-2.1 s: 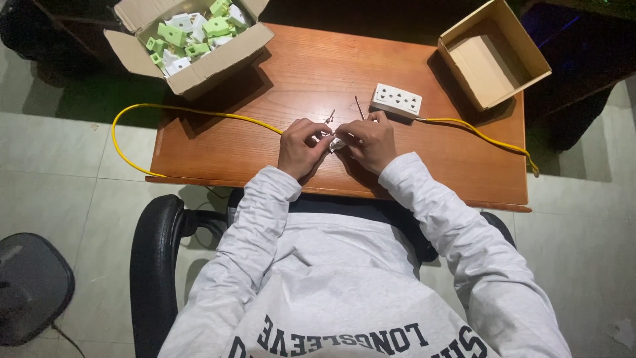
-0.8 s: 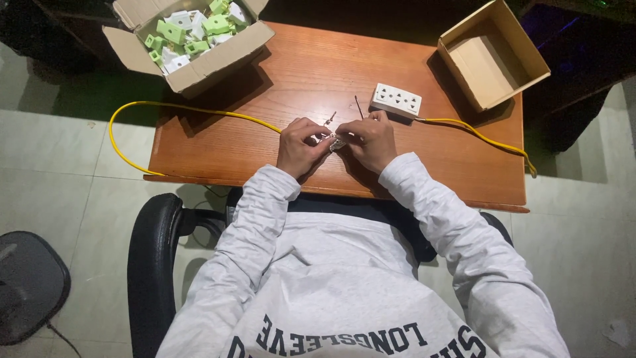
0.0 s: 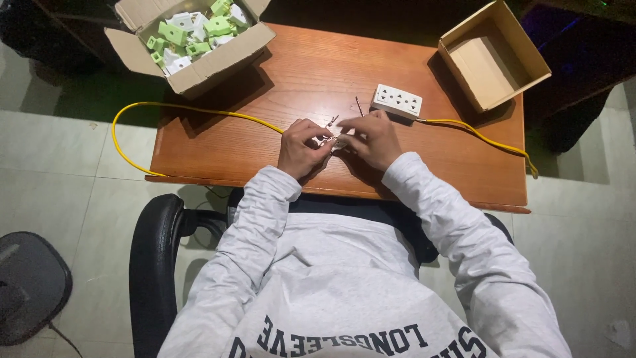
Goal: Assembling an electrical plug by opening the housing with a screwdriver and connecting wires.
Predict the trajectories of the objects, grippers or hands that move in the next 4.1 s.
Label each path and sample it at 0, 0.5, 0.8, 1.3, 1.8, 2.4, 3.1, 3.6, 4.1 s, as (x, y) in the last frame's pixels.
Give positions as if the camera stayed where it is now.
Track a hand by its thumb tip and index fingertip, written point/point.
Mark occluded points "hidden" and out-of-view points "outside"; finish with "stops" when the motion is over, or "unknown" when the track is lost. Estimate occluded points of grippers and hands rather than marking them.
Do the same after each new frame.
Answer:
yellow-handled screwdriver: (361, 110) (360, 131) (375, 103) (353, 125) (346, 131) (348, 130) (346, 128) (349, 126) (337, 120)
left hand: (335, 143)/(332, 137) (332, 141)/(330, 136) (333, 140)/(331, 136) (333, 142)/(331, 136) (332, 143)/(331, 137) (332, 141)/(330, 135) (333, 141)/(330, 135) (332, 139)/(329, 135) (332, 130)/(329, 127)
right hand: (341, 134)/(338, 126) (370, 138)/(374, 118) (392, 99)/(385, 93) (356, 120)/(361, 117) (350, 127)/(361, 123) (340, 133)/(355, 123) (345, 129)/(355, 118) (339, 132)/(348, 108) (347, 118)/(350, 110)

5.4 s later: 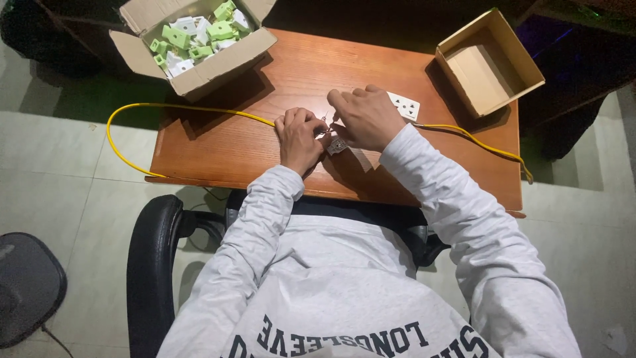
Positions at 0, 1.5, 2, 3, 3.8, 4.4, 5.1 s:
yellow-handled screwdriver: (335, 118) (333, 123) hidden hidden (328, 129) (369, 113) (350, 129)
right hand: (333, 125)/(338, 108) (337, 119)/(345, 115) (327, 117)/(344, 114) (331, 121)/(344, 116) (333, 123)/(345, 123) (372, 113)/(388, 111) (358, 139)/(363, 130)

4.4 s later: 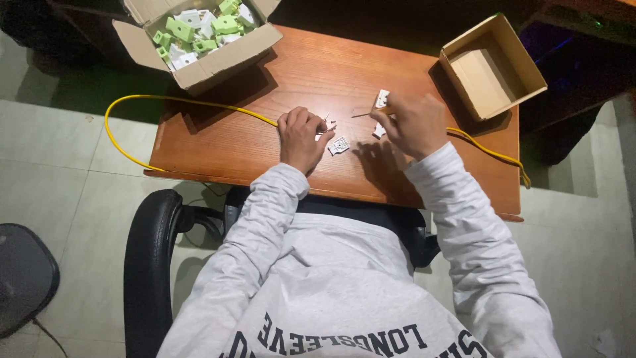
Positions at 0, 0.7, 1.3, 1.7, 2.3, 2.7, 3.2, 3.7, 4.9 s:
yellow-handled screwdriver: (376, 112) (363, 125) stops
yellow power cable: (189, 100) (191, 103) (200, 109) (198, 111) (199, 112) stops
metal plug prong: (331, 128) (337, 133) (349, 140) (345, 151) (344, 150) (345, 148) (345, 147) hidden hidden
left hand: (334, 134)/(324, 129) (330, 137)/(329, 136) (345, 138)/(342, 137) (336, 154)/(336, 150) (335, 149)/(337, 147) (338, 148)/(338, 145) (338, 150)/(338, 148) (338, 147)/(337, 145) (342, 150)/(342, 149)
right hand: (376, 113)/(392, 112) (362, 139)/(366, 130) (360, 141)/(357, 143) (352, 148)/(351, 149) (357, 142)/(353, 134) (350, 148)/(349, 141) (353, 143)/(350, 142) (352, 144)/(352, 146) (353, 151)/(354, 150)

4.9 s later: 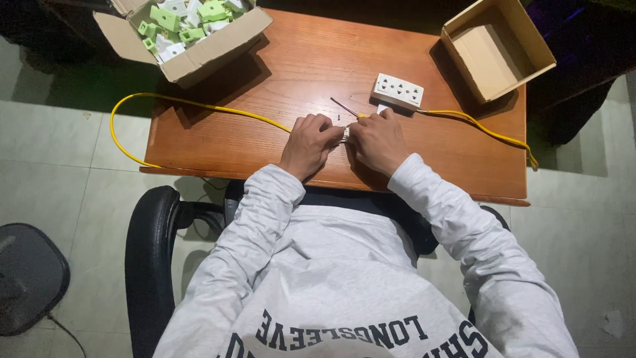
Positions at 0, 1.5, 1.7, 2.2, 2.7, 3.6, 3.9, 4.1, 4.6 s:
white plug housing cover: (383, 108) (383, 108) (383, 108) hidden hidden hidden hidden (384, 115) (376, 125)
left hand: (340, 139)/(340, 138) (341, 143)/(344, 139) (340, 142)/(344, 138) (339, 141)/(339, 130) (338, 141)/(338, 137) (336, 143)/(336, 135) (335, 142)/(336, 128) stops
right hand: (352, 140)/(353, 139) (347, 129)/(346, 134) (347, 133)/(348, 136) (358, 127)/(349, 126) (349, 136)/(345, 133) (347, 138)/(347, 134) (367, 112)/(365, 107) (389, 112)/(385, 108) (382, 120)/(384, 111)

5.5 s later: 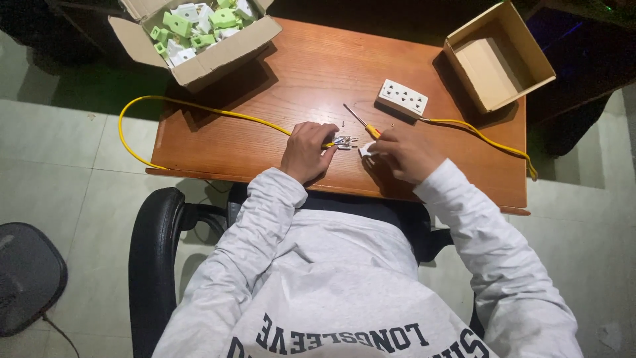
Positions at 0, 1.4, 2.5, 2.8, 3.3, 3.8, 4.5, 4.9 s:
white plug housing base: (343, 143) (338, 145) (332, 150) (331, 151) (332, 152) (334, 143) (345, 136) (345, 136)
white plug housing cover: (367, 149) (338, 141) (332, 146) (332, 146) (332, 148) (335, 139) (346, 134) (346, 133)
left hand: (334, 148)/(336, 131) (335, 150)/(336, 131) (326, 150)/(331, 140) (333, 153)/(333, 142) (329, 155)/(328, 145) (332, 145)/(331, 134) (338, 137)/(340, 129) (342, 141)/(341, 124)
right hand: (380, 155)/(373, 153) (344, 146)/(346, 140) (339, 154)/(341, 149) (339, 153)/(343, 150) (334, 157)/(340, 150) (336, 151)/(338, 140) (343, 142)/(344, 123) (343, 140)/(345, 121)

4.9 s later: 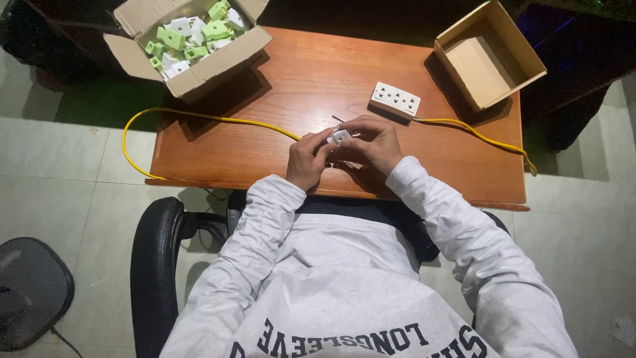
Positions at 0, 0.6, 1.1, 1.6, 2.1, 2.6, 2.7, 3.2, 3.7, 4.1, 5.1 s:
white plug housing base: (339, 139) (333, 140) (333, 144) (332, 148) (333, 147) (332, 148) (333, 148) (335, 146) (316, 130) (320, 128) (342, 142)
white plug housing cover: (340, 136) (333, 137) (333, 140) (330, 144) (332, 143) (332, 144) (333, 143) (335, 142) (319, 127) (323, 125) (342, 137)
yellow power cable: (203, 115) (204, 117) (204, 118) (204, 120) (204, 120) (206, 116) (206, 115) (207, 115) (204, 125) (210, 131) (209, 117)
left hand: (336, 144)/(335, 128) (331, 140)/(337, 134) (325, 141)/(332, 139) (330, 153)/(331, 142) (332, 157)/(331, 141) (332, 147)/(331, 138) (332, 146)/(332, 138) (336, 148)/(332, 136) (315, 128)/(318, 127) (320, 120)/(324, 122) (345, 148)/(336, 134)
right hand: (337, 143)/(339, 125) (333, 142)/(332, 126) (332, 141)/(336, 125) (331, 147)/(330, 131) (330, 150)/(330, 134) (330, 152)/(335, 137) (330, 155)/(334, 138) (333, 151)/(337, 134) (329, 151)/(324, 151) (334, 150)/(331, 153) (345, 139)/(342, 127)

